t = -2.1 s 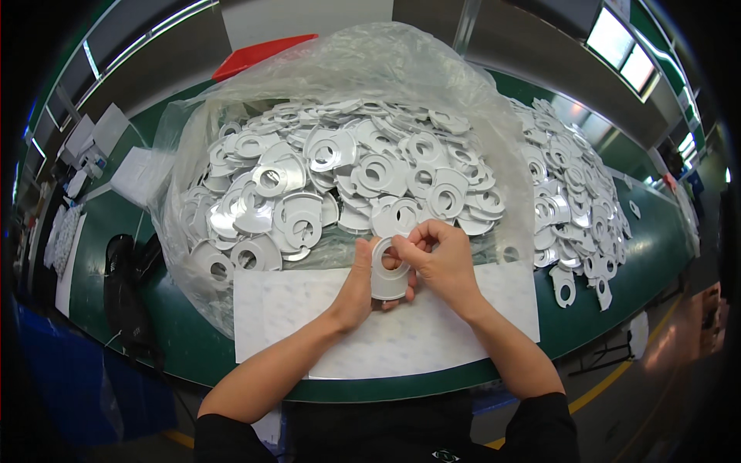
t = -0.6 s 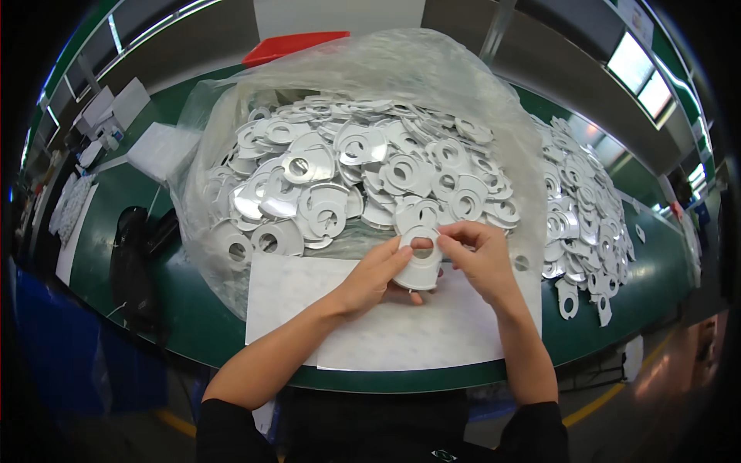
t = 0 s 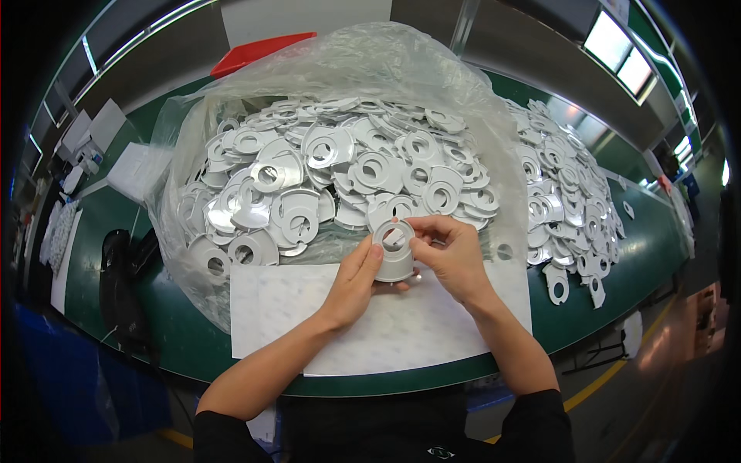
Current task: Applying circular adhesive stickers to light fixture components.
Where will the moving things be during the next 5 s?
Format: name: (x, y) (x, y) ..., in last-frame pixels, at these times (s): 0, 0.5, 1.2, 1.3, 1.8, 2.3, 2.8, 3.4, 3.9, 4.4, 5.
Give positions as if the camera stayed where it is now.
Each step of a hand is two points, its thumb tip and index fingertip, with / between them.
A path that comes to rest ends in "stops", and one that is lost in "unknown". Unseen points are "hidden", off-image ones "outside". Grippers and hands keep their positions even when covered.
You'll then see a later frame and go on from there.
white plastic plate with round hole: (394, 251) (392, 249) (420, 222) (506, 154) hidden hidden hidden hidden hidden hidden hidden
white plastic plate with round hole: (296, 215) (296, 215) (296, 215) (296, 215) (295, 205) (351, 242) (368, 246) (375, 256) stops
clear ring sticker: hidden hidden hidden hidden hidden hidden (371, 294) (378, 243) stops
left hand: (378, 242)/(399, 229) (374, 242)/(396, 227) (367, 234)/(363, 212) (345, 228)/(328, 200) (312, 230)/(300, 226) (316, 202)/(355, 227) (342, 221)/(386, 222) (349, 225)/(396, 242) unknown
right hand: (412, 243)/(404, 225) (400, 252)/(401, 228) (462, 206)/(455, 202) (523, 182)/(516, 171) (368, 325)/(362, 306) (363, 341)/(354, 314) (387, 303)/(393, 295) (394, 247)/(402, 238) stops

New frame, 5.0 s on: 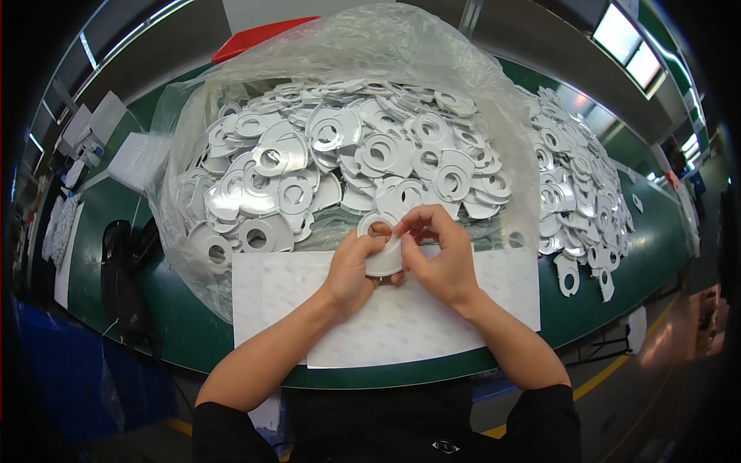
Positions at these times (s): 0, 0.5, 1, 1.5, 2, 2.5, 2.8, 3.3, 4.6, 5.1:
white plastic plate with round hole: (380, 245) (384, 244) (397, 253) (403, 259) (396, 255) (496, 173) (392, 249) (408, 241) (446, 212) hidden
white plastic plate with round hole: (265, 235) (265, 235) (265, 235) (265, 235) (265, 235) (265, 235) (265, 235) (265, 235) (265, 235) (274, 222)
clear ring sticker: (380, 230) (384, 230) (394, 239) (403, 245) (396, 243) (397, 237) (398, 233) (402, 229) hidden hidden
left hand: (381, 239)/(397, 233) (384, 242)/(399, 227) (398, 253)/(409, 229) (367, 213)/(409, 218) (358, 206)/(405, 219) (366, 219)/(369, 189) (388, 248)/(396, 230) (403, 257)/(406, 228) (364, 260)/(359, 198) (275, 227)/(272, 212)
right hand: (404, 237)/(408, 225) (414, 231)/(408, 216) (413, 229)/(412, 234) (398, 242)/(433, 243) (413, 242)/(422, 236) (508, 174)/(501, 176) (425, 221)/(422, 217) (424, 230)/(415, 212) (485, 189)/(477, 187) (394, 277)/(388, 263)

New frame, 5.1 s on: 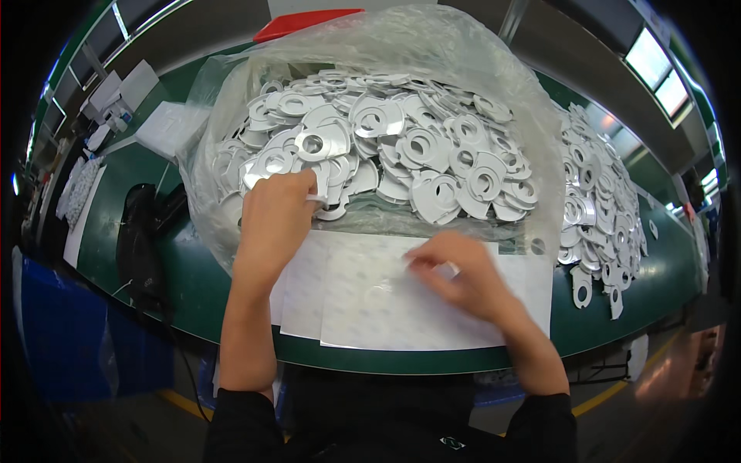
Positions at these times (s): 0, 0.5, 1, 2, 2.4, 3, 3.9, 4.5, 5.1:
white plastic plate with round hole: (310, 199) (427, 202) (410, 208) (419, 233) (419, 233) (419, 232) (425, 242) (432, 252) (424, 249)
clear ring sticker: hidden hidden (373, 357) (421, 219) (422, 220) (418, 219) (425, 229) (436, 238) (429, 237)
left hand: (311, 205)/(309, 189) (405, 212)/(400, 205) (420, 225)/(420, 197) (391, 198)/(440, 224) (391, 198)/(439, 225) (415, 209)/(434, 226) (429, 236)/(440, 221) (405, 202)/(443, 216) (398, 192)/(440, 219)
right hand: (424, 266)/(420, 252) (387, 340)/(381, 322) (408, 351)/(403, 348) (441, 220)/(449, 216) (440, 220)/(449, 218) (436, 224)/(444, 222) (448, 224)/(439, 218) (433, 231)/(457, 239) (442, 228)/(453, 233)

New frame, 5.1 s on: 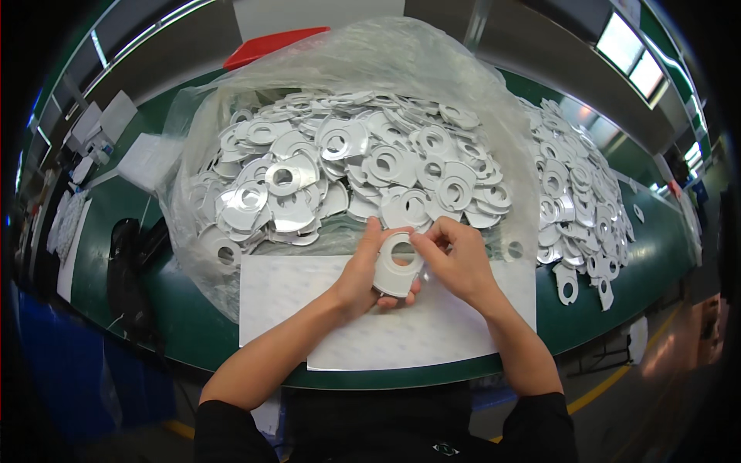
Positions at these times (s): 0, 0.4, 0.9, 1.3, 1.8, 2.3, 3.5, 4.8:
white plastic plate with round hole: (397, 265) (487, 170) hidden hidden hidden hidden hidden hidden
white plastic plate with round hole: hidden hidden (251, 198) (345, 213) (371, 234) (370, 233) (373, 240) (375, 244)
clear ring sticker: hidden hidden hidden hidden hidden (337, 419) hidden (376, 231)
left hand: (365, 212)/(412, 233) (344, 207)/(334, 169) (250, 208)/(238, 176) (346, 203)/(360, 195) (345, 199)/(398, 217) (346, 200)/(396, 218) (345, 204)/(389, 232) (381, 237)/(391, 229)
right hand: (413, 242)/(426, 246) (528, 183)/(516, 188) (376, 313)/(366, 293) (367, 356)/(358, 340) (345, 350)/(332, 326) (362, 413)/(363, 405) unknown

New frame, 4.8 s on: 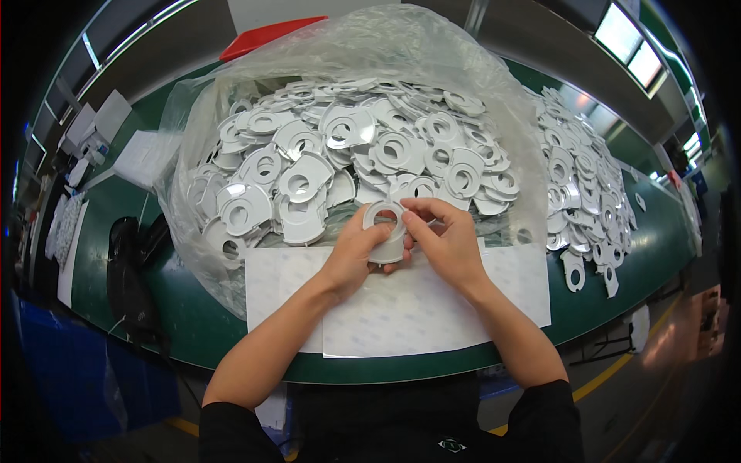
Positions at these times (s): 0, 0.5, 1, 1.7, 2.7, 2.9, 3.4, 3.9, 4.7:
white plastic plate with round hole: (384, 233) (396, 245) (395, 250) (393, 240) hidden hidden hidden hidden hidden
white plastic plate with round hole: (304, 178) (304, 178) (304, 178) (304, 178) (314, 210) (342, 205) (355, 206) (384, 233) (384, 237)
clear ring sticker: (384, 220) (398, 233) (401, 238) (399, 230) hidden hidden hidden hidden hidden
left hand: (390, 226)/(400, 217) (399, 229)/(407, 215) (367, 199)/(404, 209) (358, 191)/(396, 203) (325, 172)/(315, 185) (312, 174)/(340, 187) (315, 188)/(358, 194) (349, 202)/(402, 217) (350, 202)/(406, 224)
right hand: (407, 218)/(405, 208) (413, 219)/(419, 231) (397, 246)/(434, 245) (427, 215)/(428, 226) (377, 280)/(372, 263) (376, 278)/(371, 259) (388, 297)/(375, 293) (416, 212)/(426, 201) (402, 222)/(411, 216)

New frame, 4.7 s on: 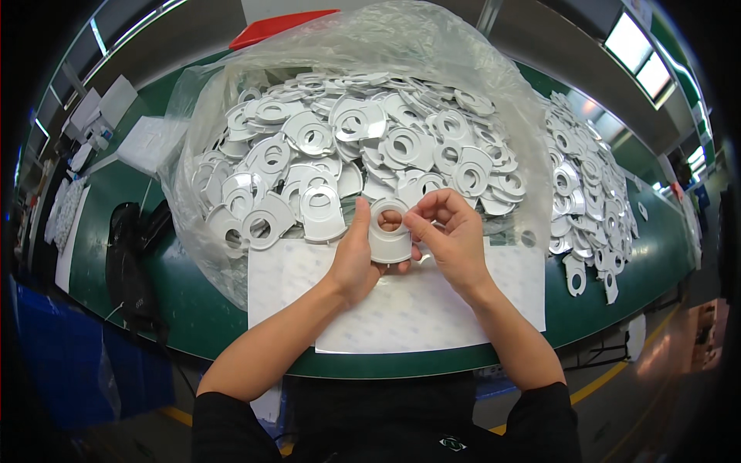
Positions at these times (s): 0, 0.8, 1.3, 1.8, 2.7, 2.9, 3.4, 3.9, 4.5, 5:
white plastic plate with round hole: (390, 231) (388, 234) (392, 235) (403, 244) (403, 244) (519, 133) hidden hidden hidden hidden
white plastic plate with round hole: (322, 214) (322, 214) (322, 214) (322, 214) (322, 214) (327, 209) (335, 200) (364, 204) (374, 208) (386, 224)
clear ring sticker: (391, 219) (388, 220) (392, 222) (405, 231) (407, 233) hidden hidden hidden hidden hidden
clear ring sticker: hidden hidden hidden hidden hidden hidden hidden hidden (408, 223) (390, 212)
left hand: (357, 195)/(412, 220) (392, 225)/(403, 218) (397, 228)/(403, 211) (404, 233)/(412, 208) (377, 195)/(416, 210) (381, 203)/(354, 179) (345, 221)/(321, 182) (349, 181)/(380, 192) (345, 185)/(386, 192) (356, 193)/(402, 211)
right hand: (409, 217)/(418, 211) (414, 225)/(416, 211) (423, 219)/(420, 205) (422, 220)/(424, 227) (428, 225)/(433, 227) (546, 166)/(540, 159) (359, 307)/(348, 286) (357, 322)/(348, 298) (426, 224)/(438, 215) (408, 209)/(417, 206)

